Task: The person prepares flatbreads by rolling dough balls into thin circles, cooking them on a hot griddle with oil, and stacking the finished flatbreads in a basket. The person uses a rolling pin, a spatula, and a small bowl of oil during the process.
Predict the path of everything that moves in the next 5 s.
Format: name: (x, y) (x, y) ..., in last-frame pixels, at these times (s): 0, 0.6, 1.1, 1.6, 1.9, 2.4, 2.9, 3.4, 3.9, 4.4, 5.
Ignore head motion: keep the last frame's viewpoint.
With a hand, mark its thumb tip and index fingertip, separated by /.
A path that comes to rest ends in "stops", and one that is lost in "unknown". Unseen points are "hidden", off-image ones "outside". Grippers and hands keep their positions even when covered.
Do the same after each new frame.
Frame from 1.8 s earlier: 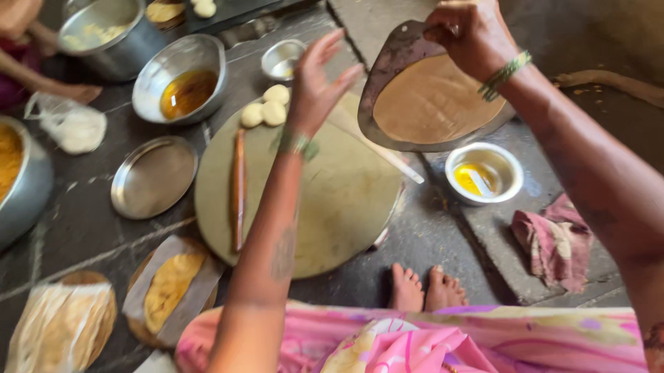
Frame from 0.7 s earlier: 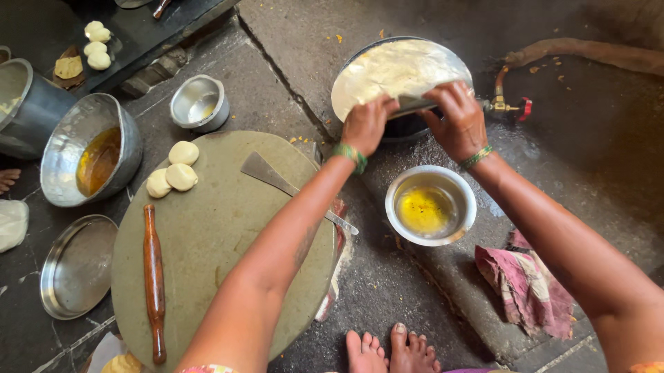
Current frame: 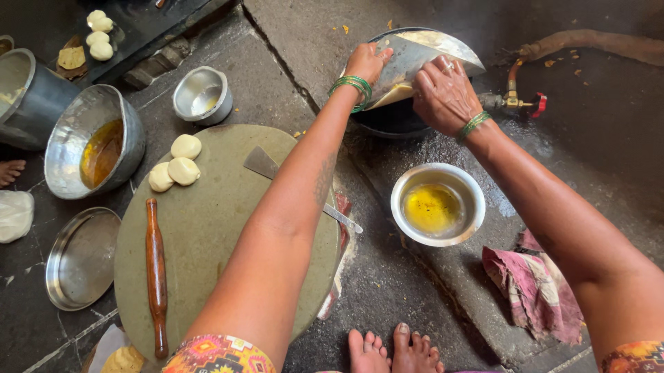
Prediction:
teardrop-shaped metal sheet: (420, 64) (418, 67) (415, 42) (364, 18) (213, 94) (282, 253) (267, 242) (263, 257) stops
large round flatbread: (415, 70) (416, 100) (413, 85) stops
pale piece of dough: (184, 171) (184, 171) (184, 171) (184, 171) (184, 171) (184, 171) (184, 171) (184, 171) (199, 158) (216, 183) (248, 245)
left hand: (392, 50)/(383, 48) (389, 49)/(383, 50) (375, 10)/(355, 4) outside (162, 158)/(157, 151) (239, 286)/(245, 273) (245, 270)/(226, 261) (260, 286)/(229, 268) (251, 287)/(220, 267) (250, 283)/(219, 265) (266, 287)/(231, 268)
right hand: (421, 95)/(419, 84) (415, 140)/(414, 122) (368, 156)/(377, 132) (421, 231)/(420, 191) (424, 217)/(425, 181) (458, 207)/(442, 183) (277, 241)/(269, 229) (271, 283)/(262, 253) (227, 158)/(206, 132) (249, 156)/(243, 154) (269, 235)/(264, 199)

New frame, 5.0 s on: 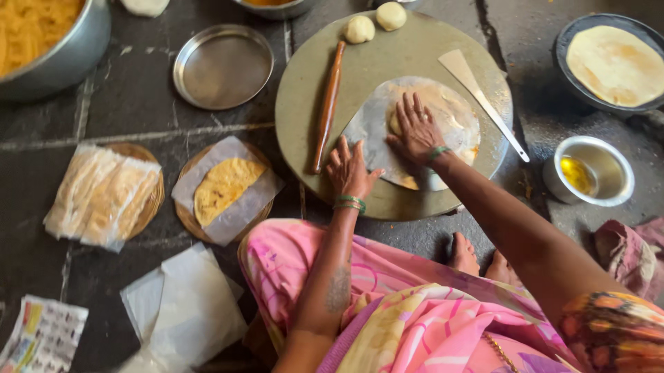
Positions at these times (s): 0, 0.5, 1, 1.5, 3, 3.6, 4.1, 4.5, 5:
pale piece of dough: (403, 120) (411, 121) (412, 133) stops
folded cooked flatbread: (225, 188) (225, 188) (225, 188) (238, 196) (236, 207) (239, 211) (231, 216) (76, 189) (89, 196)
translucent paper sheet: (226, 190) (226, 190) (226, 190) (238, 198) (239, 209) (242, 211) (232, 216) (77, 189) (89, 196)
translucent paper sheet: (195, 303) (195, 303) (195, 303) (195, 303) (195, 303) (195, 303) (195, 303) (195, 303) (210, 299)
left hand: (382, 171)/(359, 140) (207, 236)/(193, 240) (227, 242)/(231, 254) (209, 248)/(217, 246) (216, 213)/(217, 199) (236, 240)/(232, 228) (230, 218)/(237, 214) (113, 210)/(83, 201) (215, 283)/(185, 288)
right hand: (390, 132)/(402, 98) (400, 135)/(395, 111) (305, 144)/(290, 134) (294, 225)/(280, 222) (252, 203)/(233, 188) (270, 198)/(263, 194) (246, 203)/(250, 194) (306, 182)/(301, 176) (358, 166)/(355, 156)

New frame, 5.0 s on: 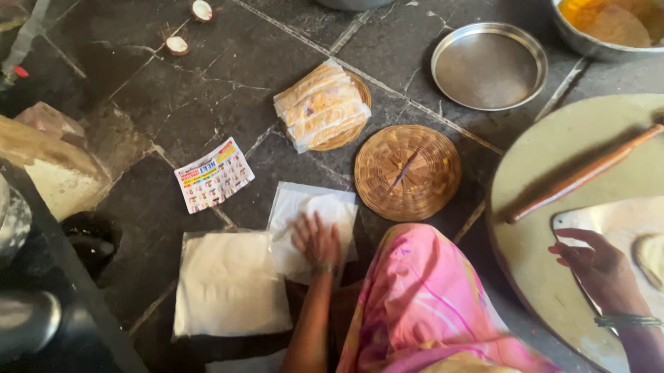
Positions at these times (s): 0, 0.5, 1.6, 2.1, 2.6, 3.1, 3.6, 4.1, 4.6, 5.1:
translucent paper sheet: (314, 228) (345, 170) (414, 167) (408, 174) (407, 176) (404, 178) (415, 160) stops
left hand: (335, 224)/(314, 209) (342, 156)/(333, 152) (378, 192)/(365, 161) (366, 163)/(357, 148) (355, 146)/(345, 134) (386, 216)/(380, 178) (375, 194)/(352, 176) (431, 161)/(421, 141) (450, 166)/(451, 151) (454, 171)/(458, 159)
right hand: (558, 248)/(558, 235) (560, 249)/(558, 231) (471, 185)/(502, 153) (428, 219)/(402, 200) (430, 221)/(404, 201) (426, 221)/(414, 189) (631, 312)/(636, 284) outside outside outside

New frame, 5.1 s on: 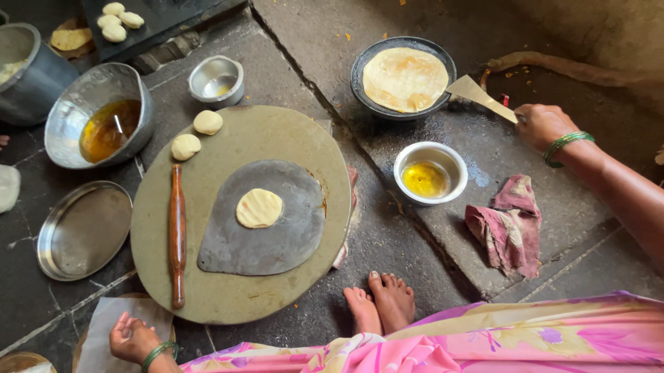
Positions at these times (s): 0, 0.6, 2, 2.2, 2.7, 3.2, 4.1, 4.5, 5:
large round flatbread: (405, 79) (405, 79) (406, 71) (426, 36) (385, 97) stops
pale piece of dough: (258, 208) (258, 208) (258, 208) (258, 208) (258, 208) (258, 208) (258, 208) (261, 217) (254, 224)
flat metal spatula: (500, 109) (489, 123) (445, 74) (455, 67) (351, 155) (322, 179) stops
wooden rolling pin: (177, 236) (177, 236) (177, 236) (177, 236) (177, 236) (177, 236) (177, 236) (175, 238) (236, 231)
left hand: (134, 319)/(124, 311) (135, 319)/(125, 309) (123, 313)/(114, 304) (128, 306)/(117, 297) (143, 311)/(134, 304) (152, 302)/(149, 296) (130, 306)/(128, 305) (176, 276)/(157, 269) (230, 271)/(216, 253)
right hand: (518, 124)/(517, 113) (508, 144)/(504, 131) (455, 90)/(453, 83) (468, 79)/(465, 64) (381, 184)/(368, 169) (351, 143)/(366, 117) (351, 127)/(365, 96) (243, 264)/(240, 221) (288, 245)/(268, 221)

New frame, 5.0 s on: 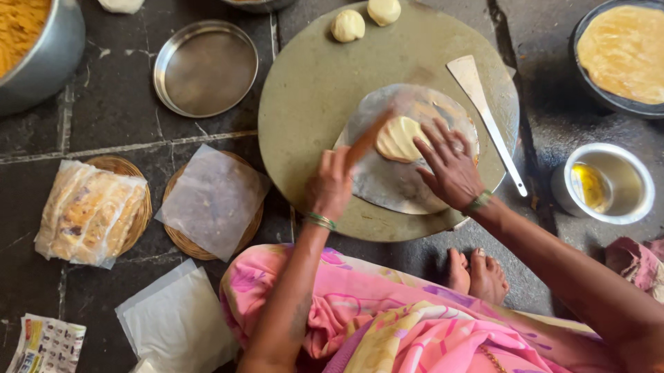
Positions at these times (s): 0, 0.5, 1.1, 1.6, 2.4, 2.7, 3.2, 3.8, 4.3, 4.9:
teardrop-shaped metal sheet: (408, 150) (408, 150) (408, 150) (408, 150) (408, 150) (408, 150) (408, 150) (408, 150) (408, 150) (389, 131)
wooden rolling pin: (371, 135) (402, 114) (402, 135) (401, 159) (414, 147) (412, 165) (380, 121) (399, 151) (394, 99) (402, 186)
left hand: (352, 171)/(346, 148) (384, 84)/(368, 57) (372, 132)/(366, 105) (378, 177)/(358, 138) (396, 162)/(372, 128) (383, 183)/(368, 153) (355, 88)/(332, 57) (357, 156)/(363, 135) (359, 63)/(356, 54) (358, 185)/(365, 171)
right hand: (420, 172)/(417, 140) (433, 94)/(443, 69) (435, 135)/(432, 108) (432, 170)/(431, 136) (447, 140)/(446, 104) (447, 171)/(441, 139) (411, 104)/(421, 75) (439, 168)/(433, 140) (433, 81)/(434, 60) (410, 93)/(417, 82)

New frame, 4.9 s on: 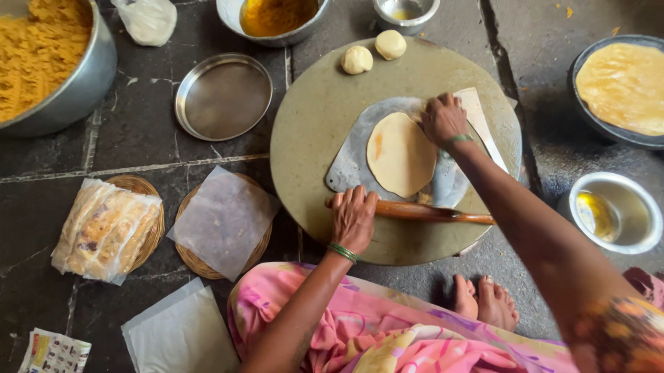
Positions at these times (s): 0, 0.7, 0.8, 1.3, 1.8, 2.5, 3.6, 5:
teardrop-shaped metal sheet: (399, 155) (394, 169) stops
wooden rolling pin: (411, 211) (401, 208) (403, 195) (407, 175) (386, 175) (371, 211) (406, 141) (372, 196)
left hand: (367, 208)/(374, 195) (376, 222)/(364, 200) (383, 209)/(372, 186) (385, 170)/(359, 137) (363, 158)/(345, 124) (337, 216)/(342, 187) (380, 143)/(368, 126) (330, 211)/(331, 191)
right hand: (421, 119)/(429, 108) (477, 167)/(477, 167) (450, 180)/(448, 159) (431, 159)/(430, 128) (426, 168)/(414, 141) (427, 225)/(405, 199) (434, 152)/(439, 121) (422, 201)/(411, 183)

